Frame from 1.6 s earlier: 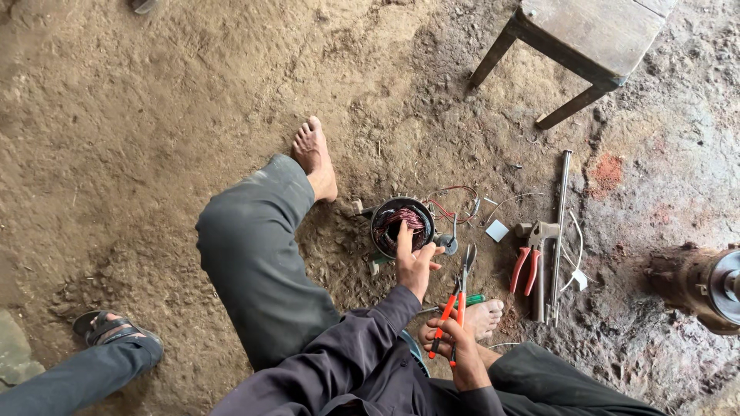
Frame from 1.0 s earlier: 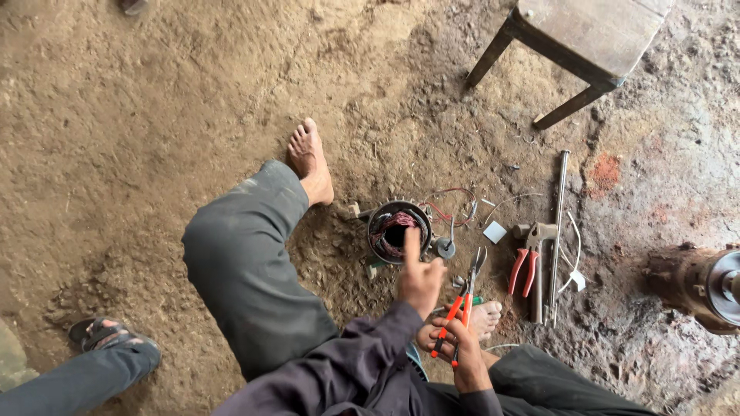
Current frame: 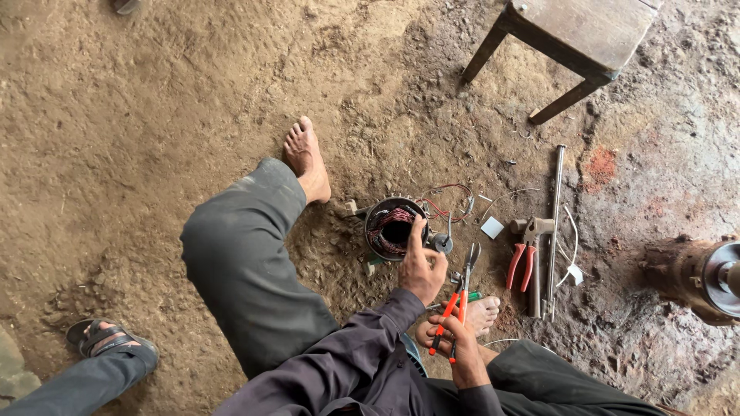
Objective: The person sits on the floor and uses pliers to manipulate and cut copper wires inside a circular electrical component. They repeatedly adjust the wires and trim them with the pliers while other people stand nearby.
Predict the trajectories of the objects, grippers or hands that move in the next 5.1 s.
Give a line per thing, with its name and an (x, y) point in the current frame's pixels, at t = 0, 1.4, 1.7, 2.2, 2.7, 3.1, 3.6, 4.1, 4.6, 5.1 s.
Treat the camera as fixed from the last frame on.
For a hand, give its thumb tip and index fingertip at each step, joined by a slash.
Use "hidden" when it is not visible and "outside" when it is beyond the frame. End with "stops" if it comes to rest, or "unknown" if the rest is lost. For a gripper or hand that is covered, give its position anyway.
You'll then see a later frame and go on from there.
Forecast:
orange-handled cutting pliers: (460, 297) (460, 297) (457, 296) (460, 295) (460, 295) (453, 295) (458, 293) (460, 293) (465, 297) (424, 304)
left hand: (438, 253)/(419, 218) (422, 208)/(413, 208) (419, 209)/(406, 204) (399, 229)/(400, 201) (388, 221)/(394, 205) (396, 248)/(396, 223) (388, 245)/(393, 225) (430, 255)/(411, 215) (471, 272)/(468, 240) (397, 248)/(399, 238)
right hand: (447, 317)/(444, 304) (445, 318)/(441, 307) (441, 317)/(430, 318) (445, 317)/(433, 318) (446, 319)/(443, 302) (441, 321)/(438, 304) (446, 317)/(442, 304) (448, 318)/(439, 312) (452, 314)/(442, 312) (420, 335)/(414, 310)

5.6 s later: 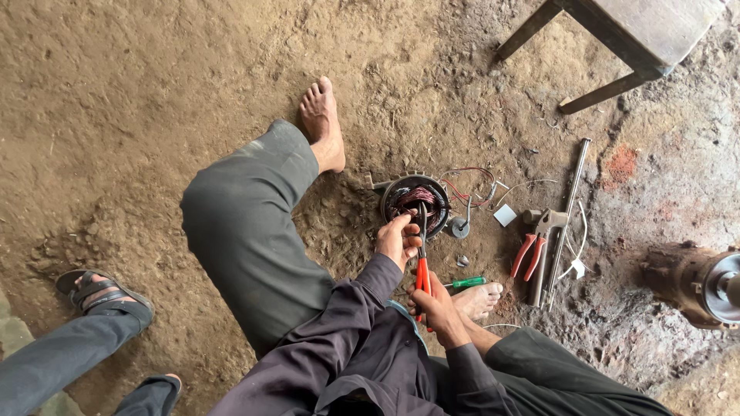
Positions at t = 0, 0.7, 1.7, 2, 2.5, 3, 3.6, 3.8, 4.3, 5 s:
orange-handled cutting pliers: (423, 267) (427, 287) (455, 278) (454, 280) (535, 298) (515, 284) (478, 284) (478, 284) (463, 286) (465, 286)
left hand: (404, 217)/(411, 216) (407, 213)/(415, 210) (436, 253)/(418, 223) (450, 258)/(428, 213) (453, 247)/(440, 214) (422, 240)/(412, 196) (417, 238)/(418, 201) (416, 237)/(415, 206) (417, 241)/(415, 203) (417, 237)/(411, 201)
right hand: (414, 293)/(411, 276) (417, 315)/(416, 287) (435, 305)/(436, 275) (435, 305)/(442, 274) (515, 326)/(513, 296) (502, 314)/(508, 281) (470, 313)/(470, 286) (469, 314)/(467, 290) (458, 320)/(457, 291) (461, 319)/(463, 287)

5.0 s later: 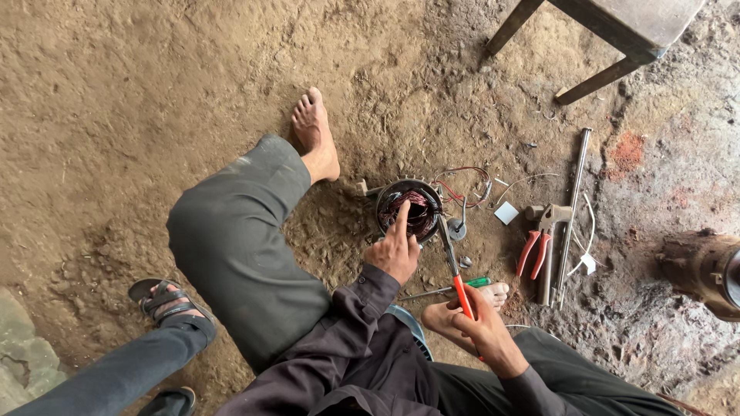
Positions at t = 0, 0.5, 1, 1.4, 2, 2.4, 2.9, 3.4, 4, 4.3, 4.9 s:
orange-handled cutting pliers: (459, 282) (458, 283) (454, 290) (452, 287) (434, 277) (429, 266) (430, 268) (428, 271) (452, 275) stops
left hand: (410, 237)/(401, 201) (408, 246)/(404, 210) (417, 235)/(405, 220) (413, 221)/(409, 220) (408, 223)/(407, 213) (408, 225)/(405, 213) (407, 224)/(405, 217) (407, 228)/(402, 211) (405, 231)/(405, 220) (382, 209)/(387, 204) (437, 248)/(412, 212)
right hand: (456, 316)/(459, 284) (456, 317)/(459, 287) (453, 322)/(441, 302) (452, 322)/(442, 303) (431, 307)/(428, 283) (424, 295)/(422, 274) (429, 295)/(428, 278) (423, 297)/(422, 284) (446, 303)/(446, 280) stops

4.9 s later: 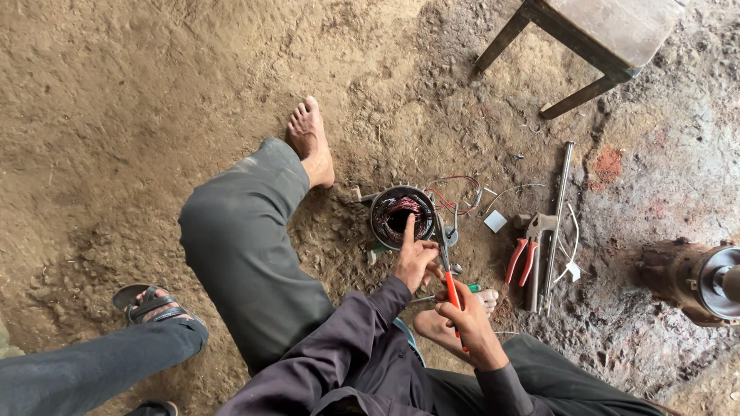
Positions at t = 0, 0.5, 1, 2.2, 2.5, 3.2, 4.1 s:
orange-handled cutting pliers: (450, 278) (467, 271) (473, 267) (441, 283) (429, 283) (432, 280) (426, 275)
left hand: (431, 251)/(407, 215) (443, 260)/(421, 210) (415, 240)/(404, 208) (404, 253)/(398, 214) (403, 254)/(400, 213) (407, 242)/(402, 203) (398, 212)/(394, 212)
right hand: (441, 305)/(443, 279) (453, 297)/(459, 269) (461, 297)/(461, 265) (437, 312)/(439, 286) (428, 313)/(426, 294) (429, 308)/(426, 287) (423, 304)/(419, 295)

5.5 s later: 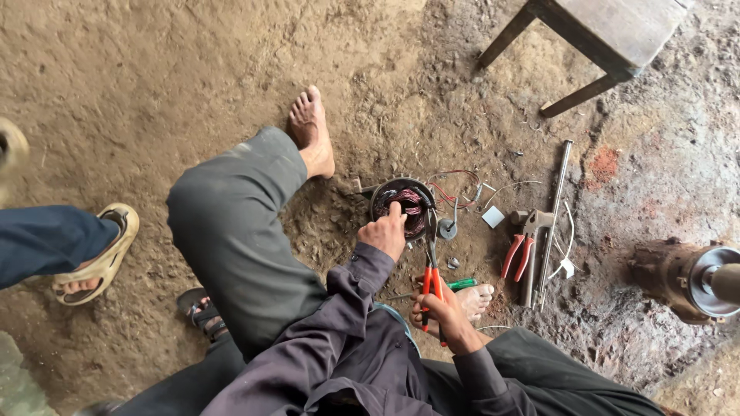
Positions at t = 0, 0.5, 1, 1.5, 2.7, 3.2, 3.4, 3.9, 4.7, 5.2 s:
orange-handled cutting pliers: (431, 273) (441, 269) (443, 268) (465, 262) (439, 271) (436, 268) (436, 267) (425, 275) (413, 264) (412, 264)
left hand: (404, 214)/(393, 213) (406, 222)/(377, 185) (371, 195)/(372, 183) (427, 246)/(413, 216) (398, 201)/(395, 191) (398, 213)/(397, 200) (397, 219)/(396, 203) (391, 229)/(398, 207) (392, 231)/(398, 212) (394, 235)/(400, 211)
right hand: (422, 300)/(417, 278) (429, 292)/(426, 273) (430, 287)/(427, 270) (449, 287)/(444, 265) (426, 293)/(423, 273) (426, 289)/(422, 269) (426, 288)/(422, 269) (416, 300)/(415, 284) (405, 285)/(406, 272) (402, 286)/(401, 274)

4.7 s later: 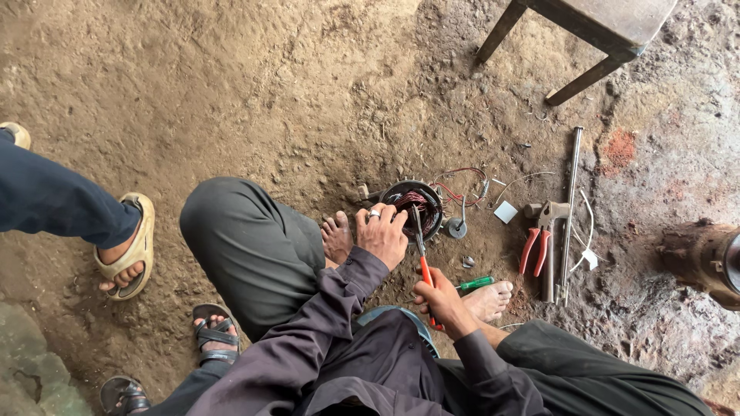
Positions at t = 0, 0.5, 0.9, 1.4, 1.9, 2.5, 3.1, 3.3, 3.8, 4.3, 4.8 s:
orange-handled cutting pliers: (424, 265) (424, 264) (425, 263) (422, 261) (421, 258) (437, 277) (442, 275) (447, 272) (455, 270) (464, 268) (460, 273)
left hand: (399, 232)/(403, 213) (401, 236)/(404, 212) (402, 236)/(403, 213) (401, 233)/(401, 216) (401, 231)/(401, 218) (411, 217)/(400, 211) (395, 218)/(390, 213) (423, 247)/(412, 221) (441, 243)/(416, 207) (416, 219)/(415, 206) (491, 229)/(503, 211)
right hand: (417, 285)/(419, 273) (415, 287)/(414, 276) (415, 277)/(418, 279) (414, 275)/(417, 269) (416, 273)/(421, 264) (428, 294)/(426, 280) (431, 294)/(430, 278) (436, 290)/(436, 274) (443, 287)/(443, 271) (452, 283)/(453, 267) (451, 282)/(448, 277)

